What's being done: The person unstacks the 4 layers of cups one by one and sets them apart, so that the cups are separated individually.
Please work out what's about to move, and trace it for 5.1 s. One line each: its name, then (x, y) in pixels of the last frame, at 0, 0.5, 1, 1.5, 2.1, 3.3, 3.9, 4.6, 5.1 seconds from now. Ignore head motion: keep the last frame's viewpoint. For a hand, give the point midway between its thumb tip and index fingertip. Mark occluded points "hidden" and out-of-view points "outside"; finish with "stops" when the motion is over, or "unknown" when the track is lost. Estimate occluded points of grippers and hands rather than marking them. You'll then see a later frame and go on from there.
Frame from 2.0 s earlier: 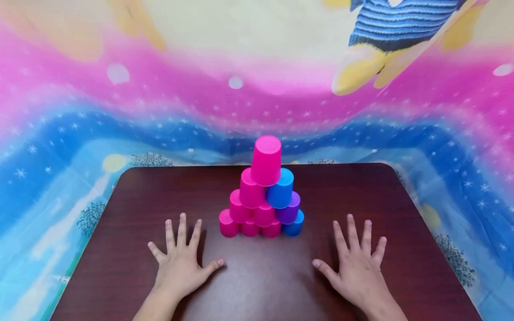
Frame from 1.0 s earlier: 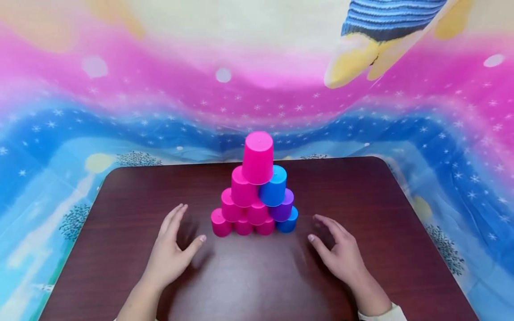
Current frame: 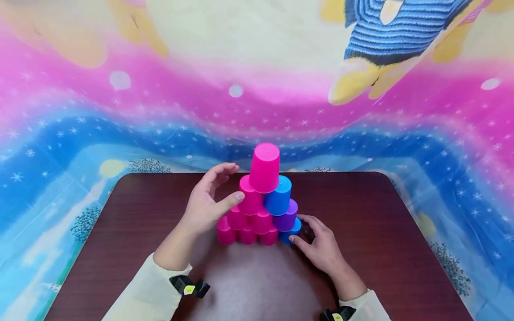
pink plastic cup: (265, 168) (265, 168) (259, 167) (229, 163) (201, 170) (178, 204) (179, 215) stops
left hand: (241, 181) (264, 171) (258, 170) (229, 166) (200, 172) (179, 205) (179, 215) (181, 218) (177, 210)

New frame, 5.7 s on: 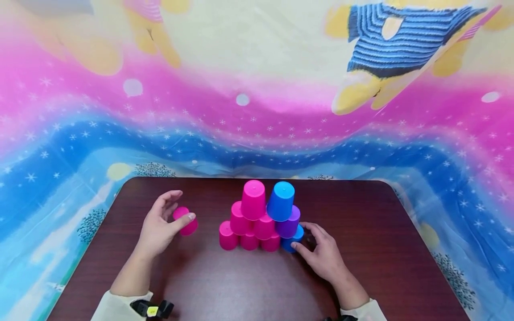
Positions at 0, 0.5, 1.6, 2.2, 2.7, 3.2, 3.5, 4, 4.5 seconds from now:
pink plastic cup: (253, 200) (253, 200) (253, 200) (253, 200) (252, 199) (244, 197) (237, 196) (229, 196) (219, 196)
left hand: (188, 204) (211, 202) (249, 199) (254, 201) (251, 202) (243, 200) (236, 199) (228, 200) (218, 200)

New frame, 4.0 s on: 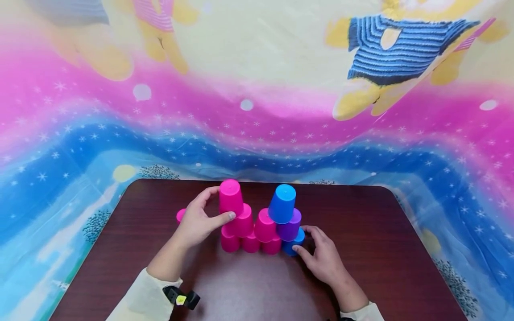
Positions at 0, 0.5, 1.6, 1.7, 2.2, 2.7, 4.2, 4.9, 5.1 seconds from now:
pink plastic cup: (231, 198) (221, 198) (197, 199) (195, 200) (185, 203) (174, 205) (159, 213) (160, 219) (162, 221)
left hand: (231, 201) (221, 201) (198, 203) (196, 203) (184, 206) (173, 207) (159, 216) (162, 222) (163, 224)

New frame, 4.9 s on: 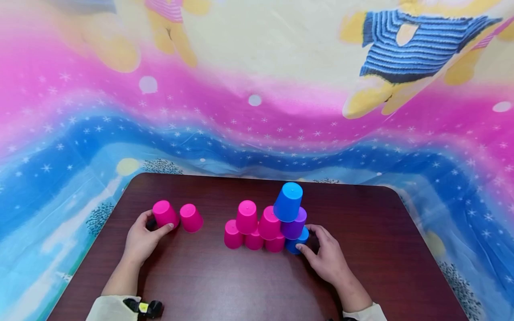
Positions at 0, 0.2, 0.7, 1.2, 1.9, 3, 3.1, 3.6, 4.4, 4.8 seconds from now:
pink plastic cup: (165, 215) (168, 216) (169, 218) (170, 219) (173, 223) stops
left hand: (165, 218) (167, 219) (168, 221) (168, 222) (164, 216) (178, 198) (182, 197) (207, 197) (234, 202) (243, 200)

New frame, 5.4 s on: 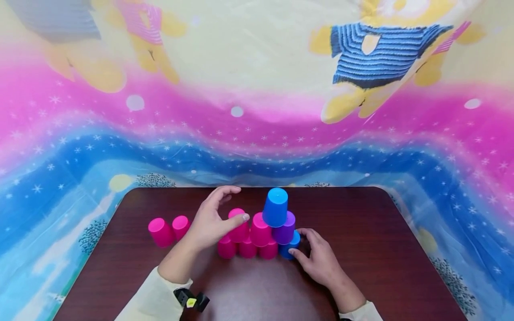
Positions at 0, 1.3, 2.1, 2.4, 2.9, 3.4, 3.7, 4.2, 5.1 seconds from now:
blue plastic cup: (275, 208) (275, 208) (276, 207) (275, 207) (270, 206) (259, 203) (253, 201) (240, 199) (219, 198)
left hand: (246, 204) (272, 204) (278, 204) (277, 204) (272, 202) (260, 200) (253, 198) (241, 196) (217, 195)

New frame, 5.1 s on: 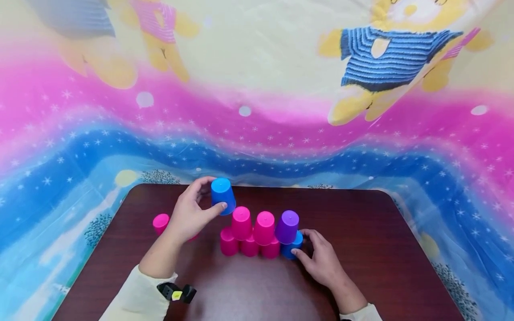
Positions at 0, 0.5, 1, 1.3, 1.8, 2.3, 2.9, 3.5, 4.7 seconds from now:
blue plastic cup: (223, 196) (212, 196) (203, 197) (187, 198) (164, 201) (151, 204) (139, 209) (136, 215) (143, 228)
left hand: (223, 193) (212, 192) (200, 193) (184, 193) (159, 195) (146, 199) (133, 204) (129, 211) (138, 225)

